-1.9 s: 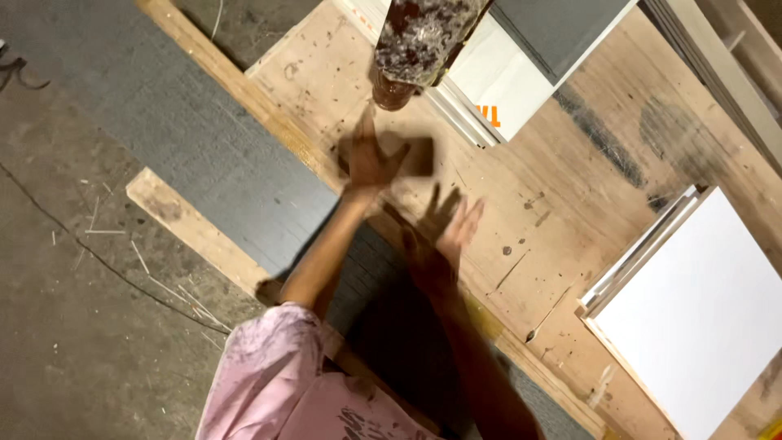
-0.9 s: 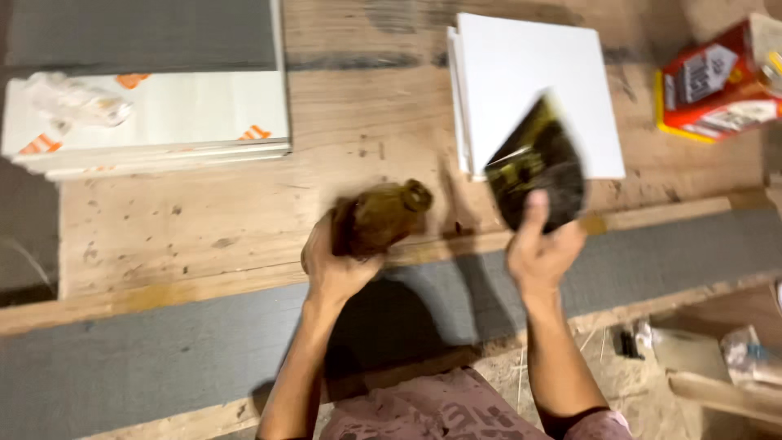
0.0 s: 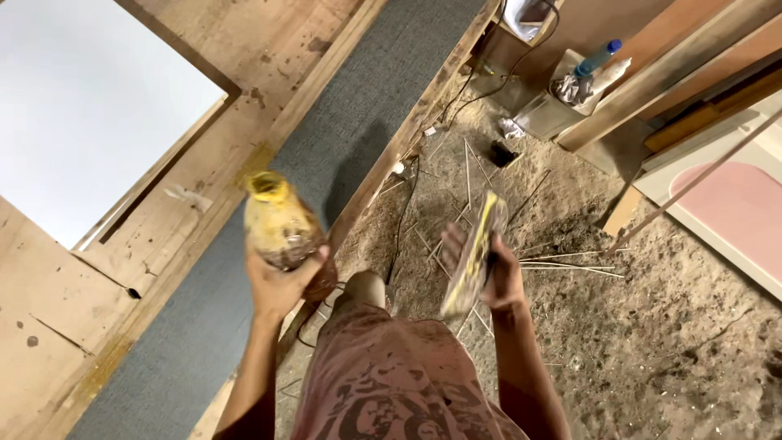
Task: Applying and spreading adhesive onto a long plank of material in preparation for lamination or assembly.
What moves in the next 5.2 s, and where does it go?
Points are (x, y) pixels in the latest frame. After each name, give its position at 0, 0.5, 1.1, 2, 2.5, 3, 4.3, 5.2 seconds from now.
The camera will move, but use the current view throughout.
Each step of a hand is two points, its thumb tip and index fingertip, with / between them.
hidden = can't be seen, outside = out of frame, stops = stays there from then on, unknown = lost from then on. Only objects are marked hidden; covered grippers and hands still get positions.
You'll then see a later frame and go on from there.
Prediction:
plastic bottle of amber glue: (288, 235) (575, 163) (555, 125) (535, 87) (532, 65) (542, 64) (613, 91) outside
dark glue-stained spreader: (474, 254) (448, 178) (479, 138) (462, 118) (459, 88) (466, 82) (497, 89) outside
long gray laminate strip: (238, 287) (238, 287) (299, 209) (318, 262) (318, 259) (324, 259) (346, 163) (381, 150)
left hand: (333, 254)/(288, 216) (535, 134)/(559, 96) (256, 187)/(203, 210) (304, 204)/(249, 228) (306, 197)/(251, 222) (308, 195)/(253, 215) (377, 53)/(384, 76) outside
right hand: (493, 227)/(465, 217) (459, 142)/(437, 119) (514, 124)/(476, 111) (492, 92)/(460, 91) (458, 59)/(484, 68) (466, 56)/(504, 78) (544, 71)/(510, 45) outside

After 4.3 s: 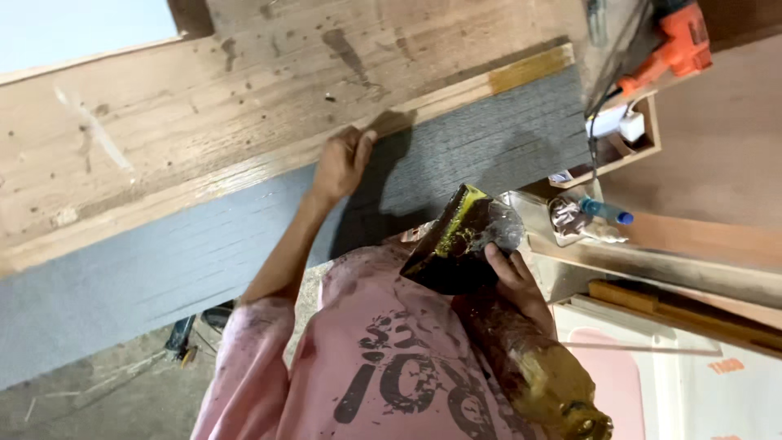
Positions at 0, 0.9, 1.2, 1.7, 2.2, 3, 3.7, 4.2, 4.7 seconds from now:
plastic bottle of amber glue: (528, 364) (596, 161) (534, 142) (539, 121) (357, 200) (335, 142) (378, 36) (360, 51) (369, 56)
dark glue-stained spreader: (464, 242) (663, 171) (701, 185) (690, 184) (561, 167) (470, 195) (587, 161) (583, 170) (661, 143)
long gray laminate strip: (250, 235) (391, 187) stops
left hand: (369, 132)/(365, 156) (645, 167)/(595, 150) (607, 143)/(536, 116) (617, 122)/(546, 96) (442, 192)/(391, 171) (344, 158)/(347, 101) (362, 52)/(341, 7) (365, 60)/(309, 35) (573, 182)/(572, 132)
right hand: (504, 279)/(490, 241) (653, 203)/(681, 183) (714, 179)/(707, 184) (703, 183)/(690, 193) (565, 178)/(564, 199) (469, 197)/(474, 209) (591, 152)/(599, 156) (591, 159)/(585, 161) (675, 123)/(667, 117)

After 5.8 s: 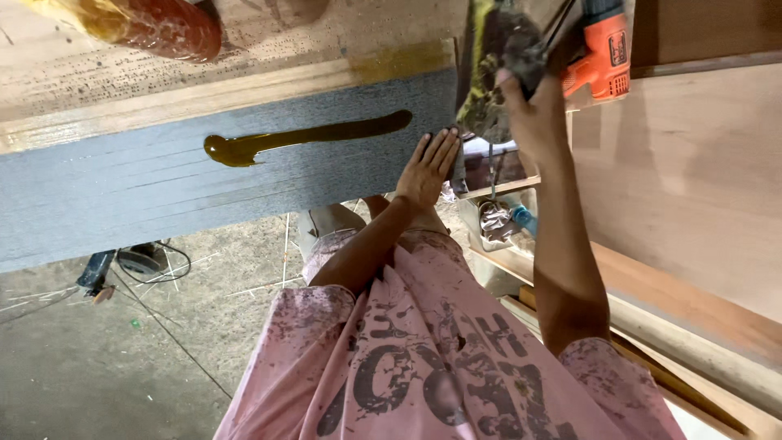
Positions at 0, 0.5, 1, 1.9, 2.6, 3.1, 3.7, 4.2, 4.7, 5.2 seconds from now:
dark glue-stained spreader: (499, 67) (514, 107) (483, 132) (453, 99) (453, 160) (484, 159) (427, 121) (408, 104) (408, 102) (424, 205)
left hand: (435, 170)/(459, 140) (438, 180)/(456, 132) (453, 180)/(459, 148) (451, 214)/(448, 166) (411, 212)/(394, 199) (367, 180)/(374, 192) (361, 181)/(359, 188) (358, 184)/(361, 196) (355, 185)/(363, 194) (360, 183)/(370, 190)
right hand: (500, 72)/(509, 96) (518, 112)/(522, 133) (475, 154)/(486, 147) (477, 111)/(432, 109) (474, 170)/(438, 172) (506, 191)/(468, 172) (453, 138)/(409, 115) (424, 132)/(390, 99) (424, 126)/(390, 93) (438, 225)/(405, 196)

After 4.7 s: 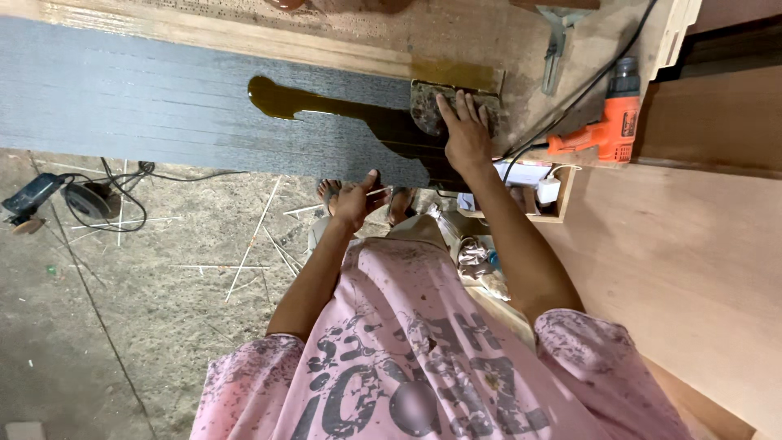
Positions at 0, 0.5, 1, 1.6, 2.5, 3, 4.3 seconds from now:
dark glue-stained spreader: (452, 108) (437, 205) (396, 109) (391, 115) (465, 204) (437, 220) (383, 211)
left hand: (376, 170)/(378, 183) (379, 171)/(384, 182) (316, 163)/(315, 176) (315, 162)/(310, 180) (316, 160)/(317, 176) stops
right hand: (459, 133)/(439, 95) (444, 227)/(422, 192) (406, 135)/(377, 93) (399, 142)/(373, 96) (468, 230)/(445, 198) (455, 238)/(431, 209) (387, 233)/(365, 198)

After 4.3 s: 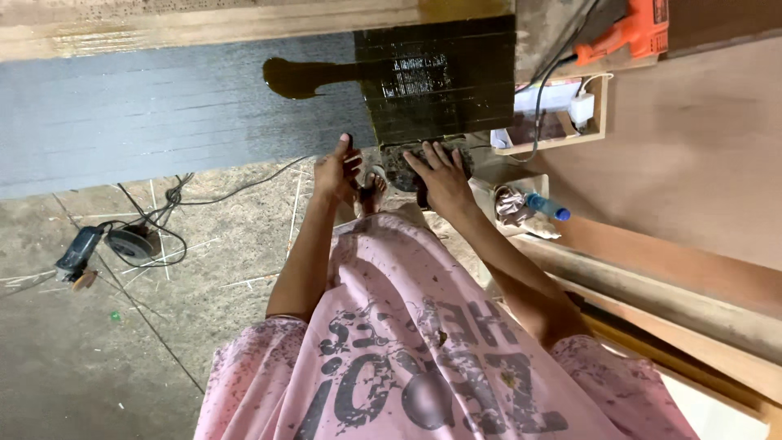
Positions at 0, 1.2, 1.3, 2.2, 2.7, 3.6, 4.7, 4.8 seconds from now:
dark glue-stained spreader: (425, 164) (356, 109) (361, 142) (279, 56) (308, 165) (179, 57) (127, 84) (121, 72)
left hand: (346, 134)/(354, 148) (269, 144)/(280, 164) (271, 146)/(280, 162) (192, 145)/(219, 165) (198, 145)/(227, 167) (115, 88)/(103, 49) (80, 124)/(36, 60) (80, 123)/(35, 60)
right hand: (435, 185)/(404, 155) (366, 142)/(329, 101) (371, 171)/(335, 134) (294, 83)/(250, 42) (319, 196)/(283, 160) (208, 89)/(146, 43) (147, 115)/(87, 69) (140, 102)/(79, 57)

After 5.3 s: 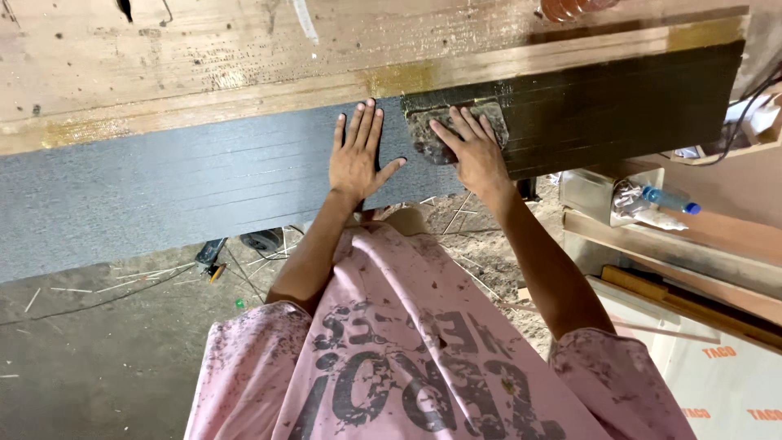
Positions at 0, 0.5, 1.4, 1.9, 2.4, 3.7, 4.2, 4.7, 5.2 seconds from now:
dark glue-stained spreader: (458, 131) (469, 238) (386, 122) (412, 227) (333, 173) (344, 261) (242, 150) (239, 139) (285, 244)
left hand: (406, 162)/(380, 110) (406, 165)/(379, 112) (337, 175)/(304, 121) (336, 174)/(306, 126) (274, 181)/(239, 137) (262, 190)/(229, 139) (204, 185)/(178, 142) (197, 177)/(174, 136) (191, 184)/(172, 142)
right hand: (458, 162)/(431, 122) (479, 257)/(449, 225) (391, 150)/(359, 110) (419, 251)/(389, 214) (346, 197)/(306, 160) (363, 278)/(327, 249) (254, 174)/(211, 136) (244, 156)/(207, 126) (305, 264)/(263, 233)

